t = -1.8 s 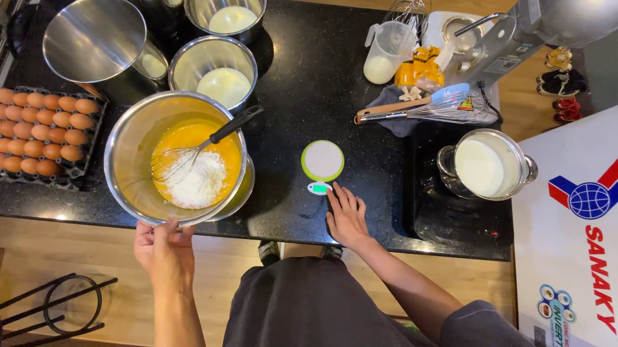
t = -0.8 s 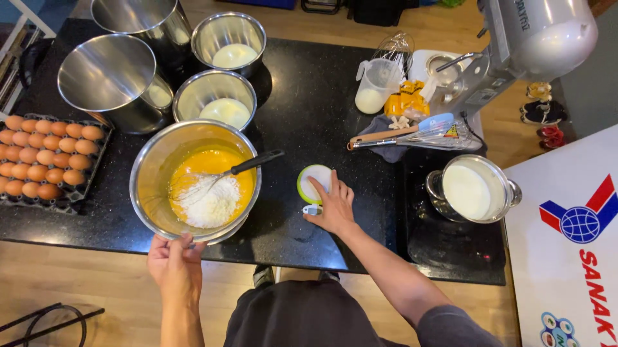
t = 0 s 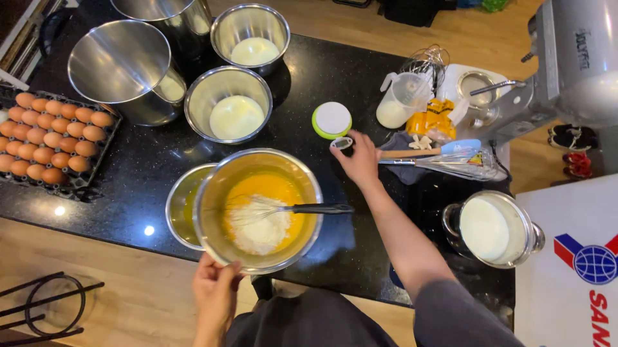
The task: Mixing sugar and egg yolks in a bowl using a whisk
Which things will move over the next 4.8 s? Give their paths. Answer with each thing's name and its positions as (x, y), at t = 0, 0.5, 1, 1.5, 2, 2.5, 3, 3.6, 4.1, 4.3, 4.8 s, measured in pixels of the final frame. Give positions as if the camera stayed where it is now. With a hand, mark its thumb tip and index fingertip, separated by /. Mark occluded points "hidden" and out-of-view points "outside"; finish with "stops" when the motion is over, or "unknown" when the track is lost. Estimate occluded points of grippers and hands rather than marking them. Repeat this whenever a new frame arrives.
steel bowl of egg yolks and sugar: (258, 211) (335, 217) (352, 237) (350, 237) (351, 238) (351, 238) (351, 238) (350, 237) (356, 236) stops
black-handled whisk: (290, 208) (359, 223) (359, 243) (391, 248) (371, 243) (388, 267) (392, 243) (381, 273) (373, 231) (375, 259) (390, 234)
steel bowl of egg whites: (195, 207) (195, 207) (195, 207) (195, 207) (208, 208) (173, 189) (141, 177) stops
left hand: (235, 263)/(228, 249) (303, 243)/(299, 239) (309, 248)/(313, 255) (293, 235)/(298, 233) (234, 232)/(234, 222) (190, 216)/(190, 213) (157, 207)/(169, 200) (306, 219)/(308, 225) (311, 229)/(315, 233) (309, 228)/(313, 232) (311, 228)/(316, 237)
right hand: (335, 154)/(350, 135) (390, 253)/(397, 235) (389, 231)/(379, 255) (428, 244)/(415, 267) (401, 240)/(397, 261) (422, 259)/(419, 282) (426, 246)/(415, 260) (415, 264)/(412, 286) (403, 225)/(396, 245) (402, 245)/(400, 267) (417, 227)/(411, 250)

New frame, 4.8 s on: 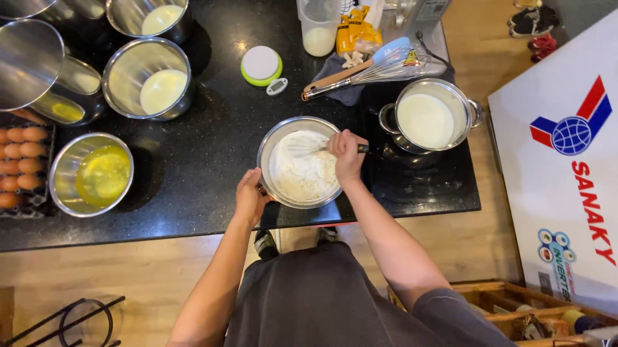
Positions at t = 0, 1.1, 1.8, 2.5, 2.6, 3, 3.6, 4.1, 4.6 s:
black-handled whisk: (326, 147) (329, 148) (313, 166) (291, 135) (283, 151) (320, 176) (341, 179) (278, 148) (323, 147)
right hand: (345, 130)/(348, 154) (348, 127)/(351, 150) (326, 148)/(334, 169) (287, 115)/(298, 136) (273, 137)/(289, 153) (321, 176)/(323, 181) (357, 150)/(367, 171) (263, 131)/(274, 146) (327, 133)/(333, 149)

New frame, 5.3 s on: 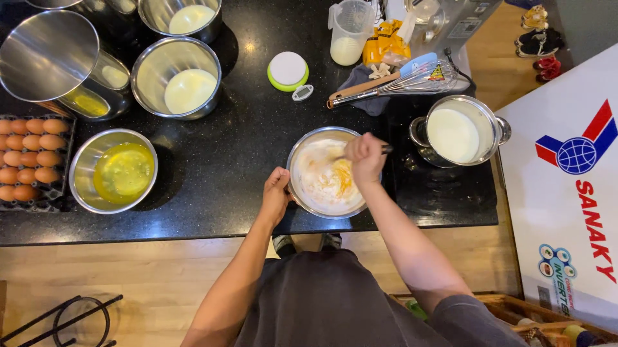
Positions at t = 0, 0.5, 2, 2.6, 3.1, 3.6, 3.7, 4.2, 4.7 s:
black-handled whisk: (348, 156) (350, 155) (378, 169) (350, 162) (361, 151) (362, 150) (356, 164) (363, 151) (378, 153)
left hand: (287, 171)/(291, 180) (288, 171)/(293, 179) (288, 169)/(294, 177) (288, 167)/(294, 175) (288, 168)/(293, 176) (285, 163)/(287, 175) (282, 158)/(287, 169) (293, 145)/(301, 148) (292, 146)/(303, 147)
right hand: (376, 135)/(375, 157) (368, 135)/(373, 157) (383, 142)/(391, 161) (373, 129)/(377, 151) (384, 127)/(389, 150) (385, 125)/(388, 149) (373, 129)/(378, 150) (387, 129)/(392, 151) (376, 130)/(378, 145)

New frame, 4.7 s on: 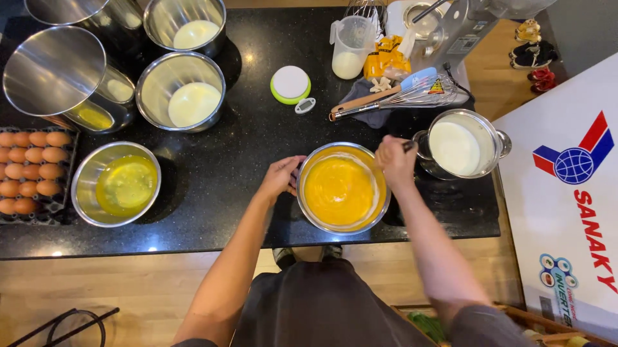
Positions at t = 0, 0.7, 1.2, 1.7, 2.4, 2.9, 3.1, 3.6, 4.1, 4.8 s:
black-handled whisk: (381, 166) (321, 198) (371, 189) (388, 177) (314, 192) (308, 209) (314, 164) (303, 169) (313, 162) (318, 159)
left hand: (296, 158)/(306, 159) (302, 182)/(311, 182) (301, 163)/(310, 159) (303, 168)/(311, 160) (310, 195)/(308, 168) (283, 173)/(291, 159) (284, 177)/(298, 179) (268, 174)/(297, 190) (276, 188)/(299, 187) (275, 173)/(297, 179)
right hand: (379, 143)/(381, 158) (292, 194)/(294, 188) (375, 158)/(389, 177) (389, 156)/(401, 177) (287, 179)/(287, 177) (284, 223)/(292, 225) (291, 139)/(290, 146) (271, 142)/(275, 155) (286, 139)/(289, 152) (295, 135)/(294, 146)

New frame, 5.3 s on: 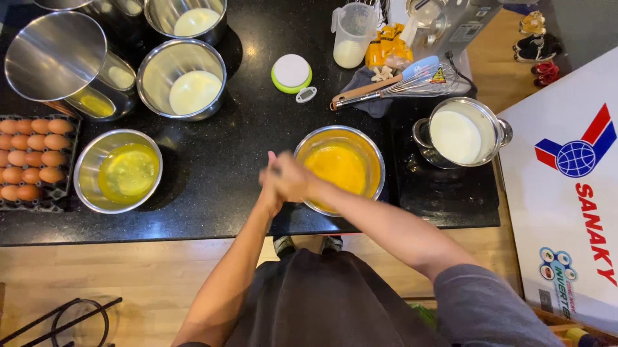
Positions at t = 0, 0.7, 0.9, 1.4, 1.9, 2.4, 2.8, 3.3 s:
black-handled whisk: (292, 178) (316, 143) (299, 185) (302, 190) (316, 149) (350, 146) (322, 197) (372, 154)
left hand: (269, 160)/(290, 162) (265, 170)/(300, 174) (262, 170)/(294, 170) (259, 151)/(293, 158) (263, 157)/(296, 173) (254, 149)/(291, 159) (250, 154)/(291, 161) (258, 155)/(294, 162)
right hand: (266, 172)/(272, 176) (292, 118)/(292, 134) (273, 183)/(284, 187) (275, 189)/(279, 189) (295, 122)/(294, 128) (345, 110)/(339, 110) (306, 213)/(309, 210) (387, 133)/(392, 154)

